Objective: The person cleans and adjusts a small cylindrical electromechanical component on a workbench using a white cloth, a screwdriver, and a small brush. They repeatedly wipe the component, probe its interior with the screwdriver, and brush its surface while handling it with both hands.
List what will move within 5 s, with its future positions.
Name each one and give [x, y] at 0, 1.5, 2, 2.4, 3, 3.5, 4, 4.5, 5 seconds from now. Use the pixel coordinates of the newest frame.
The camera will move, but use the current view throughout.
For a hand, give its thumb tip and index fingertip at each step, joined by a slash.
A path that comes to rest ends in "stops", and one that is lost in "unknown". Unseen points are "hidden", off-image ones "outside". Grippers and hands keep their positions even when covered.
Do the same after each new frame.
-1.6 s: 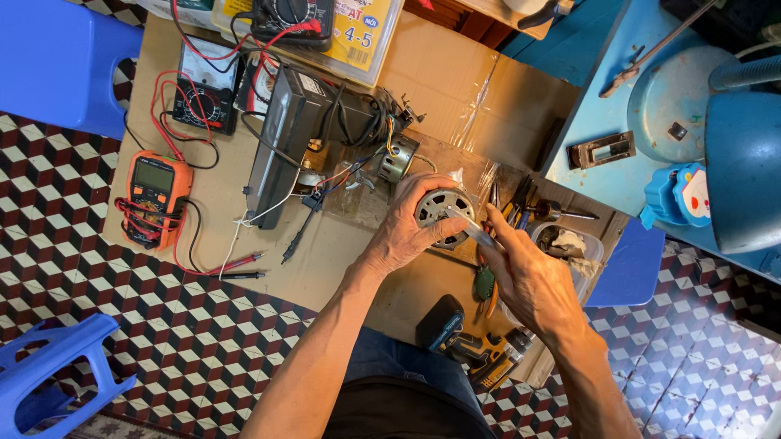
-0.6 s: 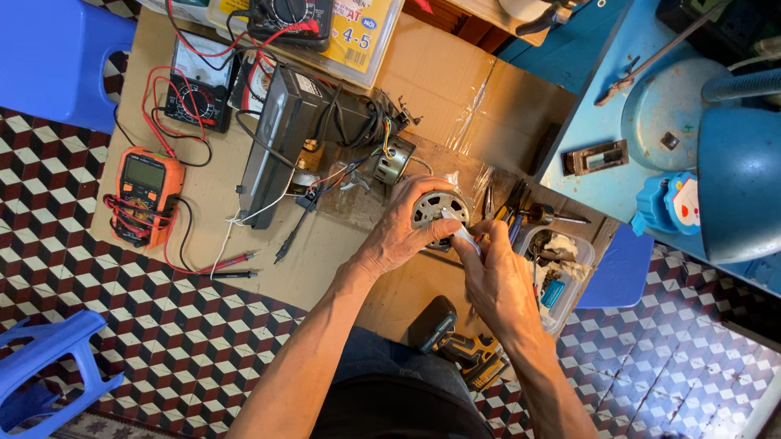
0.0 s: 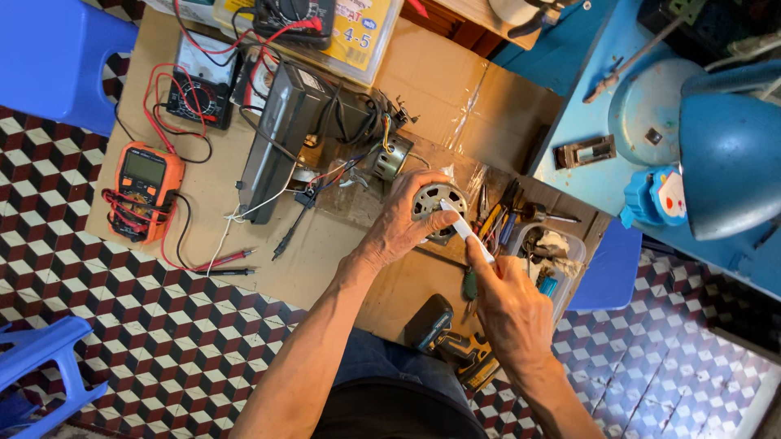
round metal motor housing with copper windings: [438, 209] [446, 210] [447, 212] [448, 213] [431, 208] [428, 199] [437, 203] [425, 195] [401, 171]
flat metal file with orange handle: [471, 238] [477, 210] [477, 204] [476, 205] [482, 284] [419, 272] [422, 284] [412, 302] [412, 302]
left hand: [456, 223]/[445, 181] [465, 240]/[449, 181] [469, 242]/[450, 181] [469, 249]/[449, 181] [443, 253]/[422, 166] [386, 241]/[370, 179] [429, 239]/[450, 167] [428, 230]/[433, 160] [400, 184]/[396, 134]
right hand: [482, 280]/[472, 242] [506, 228]/[497, 210] [511, 211]/[505, 202] [508, 220]/[506, 213] [479, 305]/[484, 288] [404, 285]/[415, 276] [408, 297]/[431, 284] [425, 287]/[443, 272] [434, 250]/[453, 233]

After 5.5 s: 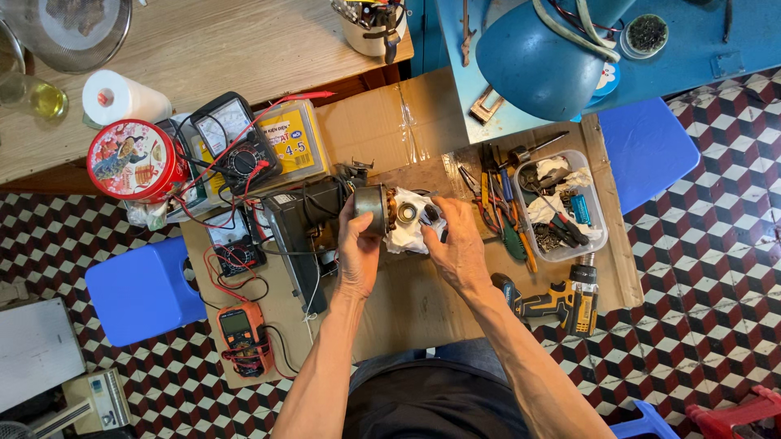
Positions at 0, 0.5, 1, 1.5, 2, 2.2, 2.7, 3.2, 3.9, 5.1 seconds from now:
round metal motor housing with copper windings: [372, 210] [365, 211] [354, 234] [359, 257] [360, 248] [360, 254] stops
left hand: [364, 217]/[361, 190] [339, 216]/[356, 201] [329, 244]/[350, 224] [349, 259]/[369, 241] [351, 242]/[379, 232] [348, 250]/[375, 243] [361, 274]/[373, 283] [373, 245]/[369, 235] [371, 241]/[364, 226] [433, 231]/[418, 207]
right hand: [424, 230]/[435, 198] [405, 237]/[411, 200] [411, 229]/[413, 201] [418, 229]/[418, 200] [420, 229]/[420, 200] [423, 230]/[420, 199] [435, 232]/[446, 199] [501, 302]/[517, 276] [480, 284]/[487, 267] [449, 219]/[447, 210]

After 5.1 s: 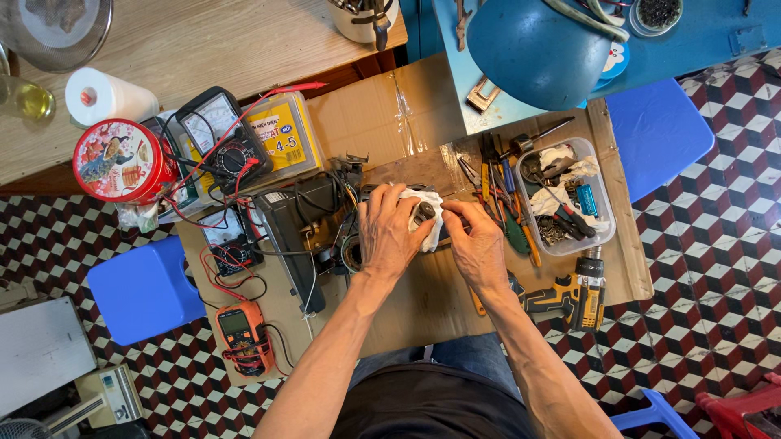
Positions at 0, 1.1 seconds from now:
small dark cylindrical metal part: [425, 212] [450, 216]
left hand: [431, 226]/[416, 201] [451, 237]/[437, 201]
right hand: [447, 213]/[446, 204] [466, 221]/[459, 210]

